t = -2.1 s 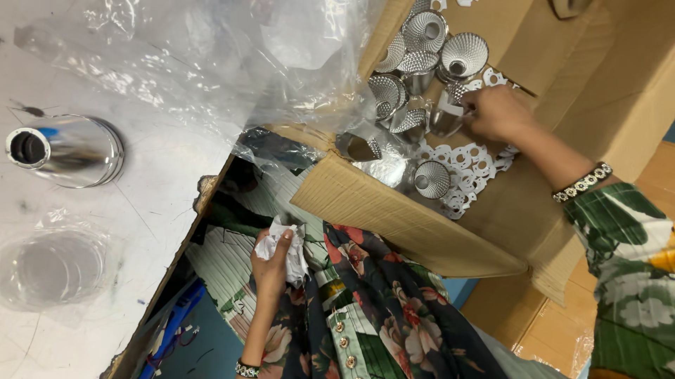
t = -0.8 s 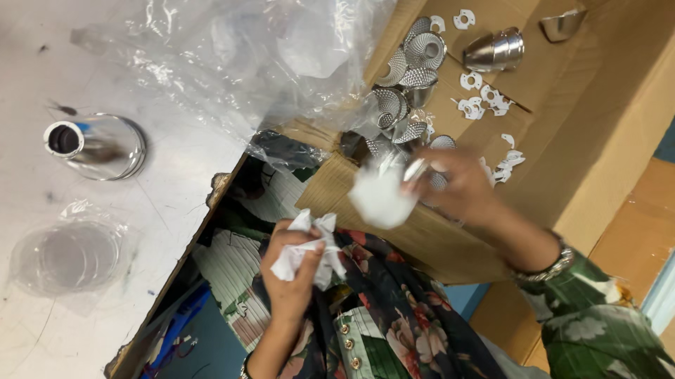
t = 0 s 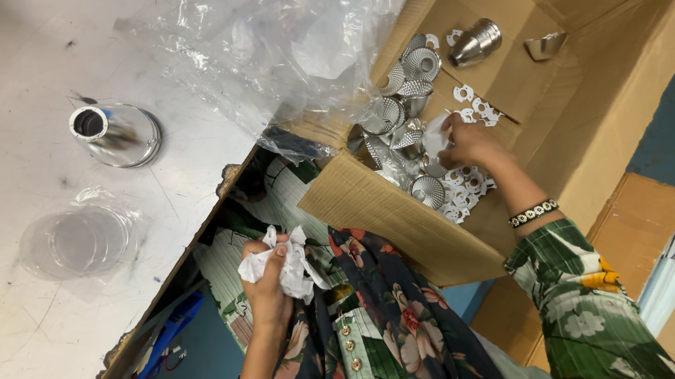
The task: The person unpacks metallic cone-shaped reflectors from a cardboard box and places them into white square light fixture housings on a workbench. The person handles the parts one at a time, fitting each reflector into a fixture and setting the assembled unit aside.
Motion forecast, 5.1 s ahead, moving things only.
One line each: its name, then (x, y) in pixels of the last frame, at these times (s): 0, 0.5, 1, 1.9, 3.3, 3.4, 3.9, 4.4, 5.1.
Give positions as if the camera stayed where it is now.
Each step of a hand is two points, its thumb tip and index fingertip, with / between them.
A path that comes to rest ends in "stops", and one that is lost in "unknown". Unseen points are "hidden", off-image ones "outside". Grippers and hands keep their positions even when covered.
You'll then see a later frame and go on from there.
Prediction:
crumpled white paper wad: (283, 263) (310, 256) (323, 254) (280, 167) outside outside outside stops
white wrapping paper piece: (437, 137) (417, 122) hidden hidden hidden hidden hidden hidden hidden
silver cone reflector: (443, 149) (442, 141) (386, 200) (419, 135) hidden hidden hidden hidden hidden
large clear plastic bag: (280, 58) (280, 58) (280, 58) (280, 58) (311, 29) (300, 27) outside outside outside
left hand: (282, 248)/(268, 252) (317, 246)/(307, 215) (323, 251)/(322, 234) (232, 151)/(231, 139) outside outside (259, 29)/outside (226, 226)/(224, 208) (234, 197)/(236, 189)
right hand: (442, 158)/(449, 128) (435, 146)/(430, 142) (394, 209)/(377, 182) (393, 145)/(413, 116) (361, 170)/(360, 166) (354, 172)/(352, 168) (334, 166)/(334, 100) (440, 61)/(433, 54) (417, 104)/(424, 88)

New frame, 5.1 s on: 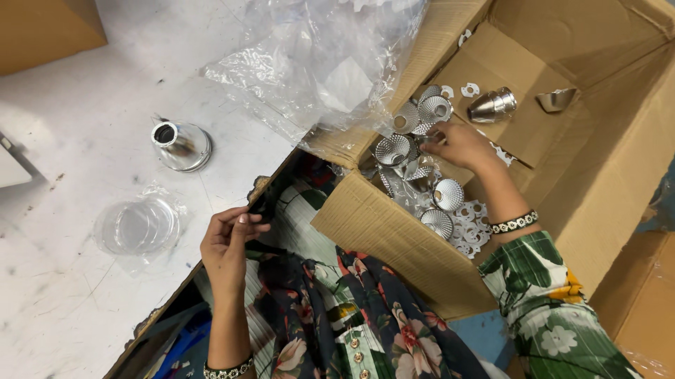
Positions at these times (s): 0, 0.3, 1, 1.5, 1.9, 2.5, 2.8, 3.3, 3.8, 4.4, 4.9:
silver cone reflector: hidden hidden hidden hidden (443, 156) (367, 190) (295, 211) (287, 222) (290, 226) stops
clear round lens disc: hidden hidden hidden (159, 215) (166, 213) (217, 232) (245, 249) (269, 233) (277, 236) stops
left hand: (243, 216)/(246, 209) (249, 215)/(253, 207) (237, 244)/(237, 226) (182, 236)/(120, 200) (189, 232)/(151, 195) (180, 254)/(191, 200) (262, 259)/(231, 215) (296, 264)/(252, 219) (299, 264)/(266, 216) stops
right hand: (422, 150)/(431, 137) (415, 169)/(418, 146) (420, 174)/(433, 164) (431, 179)/(452, 162) (435, 181)/(443, 159) (385, 223)/(360, 150) (315, 242)/(279, 182) (311, 247)/(280, 198) (308, 254)/(276, 205) stops

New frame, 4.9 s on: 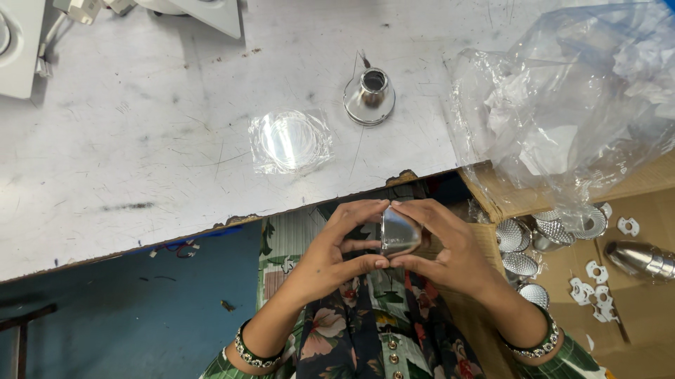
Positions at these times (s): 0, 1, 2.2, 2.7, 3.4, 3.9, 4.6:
silver cone reflector: (400, 232) (398, 261) (412, 214) (396, 233) (411, 237) (400, 231) (386, 236)
clear round lens disc: (384, 231) (381, 260) (413, 219) (396, 239) (411, 242) (401, 239) (385, 236)
left hand: (386, 266)/(387, 205) (382, 302)/(386, 225) (408, 247)/(397, 200) (394, 249)/(388, 206) (405, 256)/(393, 216) (399, 252)/(404, 221) (379, 229)/(370, 198)
right hand: (393, 265)/(397, 204) (391, 296)/(405, 244) (415, 191)/(416, 155) (411, 250)/(403, 215) (434, 234)/(420, 215) (410, 249)/(410, 235) (419, 223)/(386, 204)

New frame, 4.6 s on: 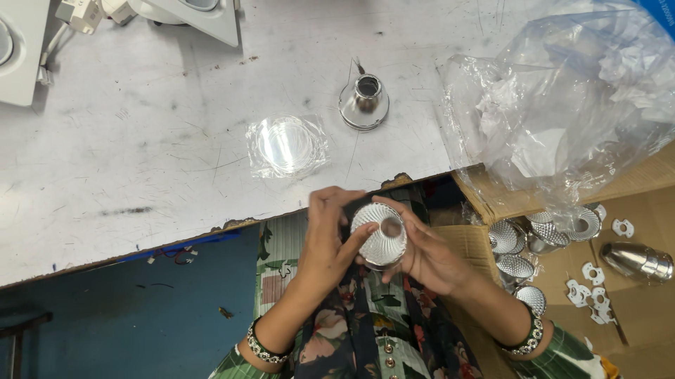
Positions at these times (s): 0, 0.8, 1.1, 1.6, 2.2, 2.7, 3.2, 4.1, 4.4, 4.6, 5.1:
clear round lens disc: (378, 234) (377, 224) (372, 234) (371, 232) (369, 233) (375, 237) (371, 243) (368, 249) (366, 246) (364, 246) (373, 232)
left hand: (371, 226)/(362, 196) (385, 266)/(368, 208) (380, 269)/(371, 209) (379, 273)/(374, 215) (378, 272)/(374, 217) (382, 276)/(377, 220) (379, 280)/(368, 219) (380, 280)/(374, 220) (378, 280)/(374, 221) (375, 279)/(372, 224) (393, 264)/(381, 204)
right hand: (411, 220)/(379, 204) (403, 226)/(386, 195) (395, 253)/(381, 209) (394, 254)/(382, 208) (393, 255)/(381, 209) (394, 260)/(378, 206) (399, 254)/(375, 212) (388, 246)/(368, 222) (385, 248)/(368, 219) (384, 250)/(367, 217) (408, 216)/(374, 203)

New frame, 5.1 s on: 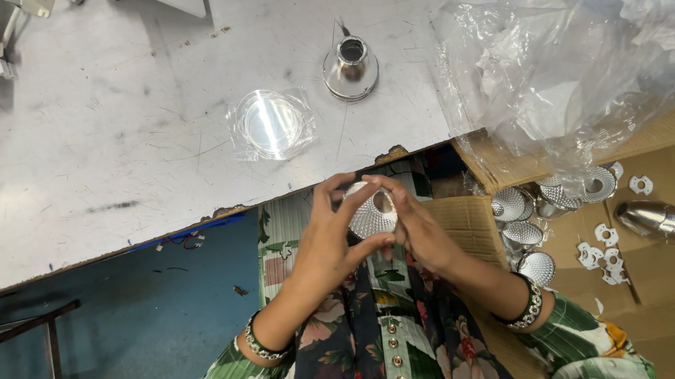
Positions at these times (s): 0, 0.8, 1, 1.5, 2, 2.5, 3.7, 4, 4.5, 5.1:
silver cone reflector: (370, 210) (372, 239) (373, 238) (390, 210) (388, 218) (385, 220) (391, 199) (396, 195) hidden hidden
clear round lens disc: (369, 210) (368, 230) (369, 227) (390, 194) (389, 207) (386, 212) (405, 193) (413, 190) hidden hidden
left hand: (391, 241)/(374, 180) (379, 265)/(388, 222) (378, 259)/(384, 238) (382, 235)/(372, 190) (395, 246)/(379, 204) (390, 237)/(381, 212) (397, 231)/(377, 187) (403, 224)/(383, 177) unknown
right hand: (404, 191)/(369, 179) (384, 282)/(363, 226) (381, 274)/(373, 224) (412, 216)/(412, 189) (407, 220)/(395, 206) (405, 221)/(394, 209) (411, 177)/(392, 171) (421, 172)/(401, 164) (390, 198)/(374, 187) (377, 207)/(366, 195)

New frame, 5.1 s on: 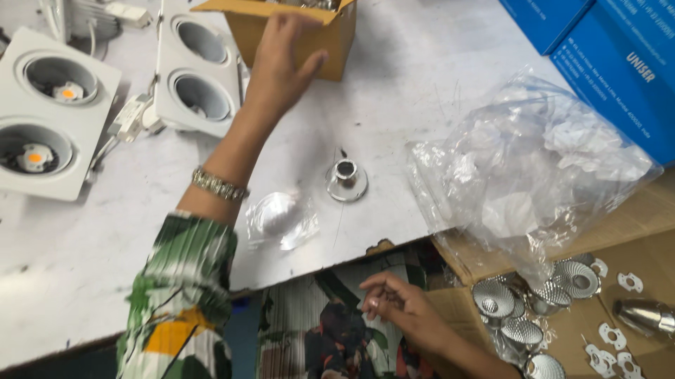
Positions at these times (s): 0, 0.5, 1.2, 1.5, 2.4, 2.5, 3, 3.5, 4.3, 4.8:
silver cone reflector: (346, 179) (346, 179) (362, 238) (389, 285) (387, 278) (387, 278) (381, 306) (383, 295) (374, 296) (364, 298)
clear round lens disc: hidden hidden hidden hidden (291, 218) (288, 217) (346, 270) (333, 260) (285, 221) (270, 228)
left hand: (327, 54)/(316, 19) (352, 210)/(340, 150) (328, 223)/(359, 222) (358, 272)/(391, 272) (292, 229)/(278, 192) (287, 226)/(276, 190) (330, 265)/(332, 248) (309, 254)/(315, 238) (284, 239)/(266, 201) (279, 245)/(268, 204)
right hand: (373, 302)/(363, 290) (373, 283)/(369, 272) (382, 295)/(397, 242) (379, 320)/(394, 253) (384, 315)/(390, 251) (385, 315)/(390, 252) (386, 349)/(366, 273) (394, 337)/(370, 258) (383, 339)/(371, 271) (367, 339)/(352, 272)

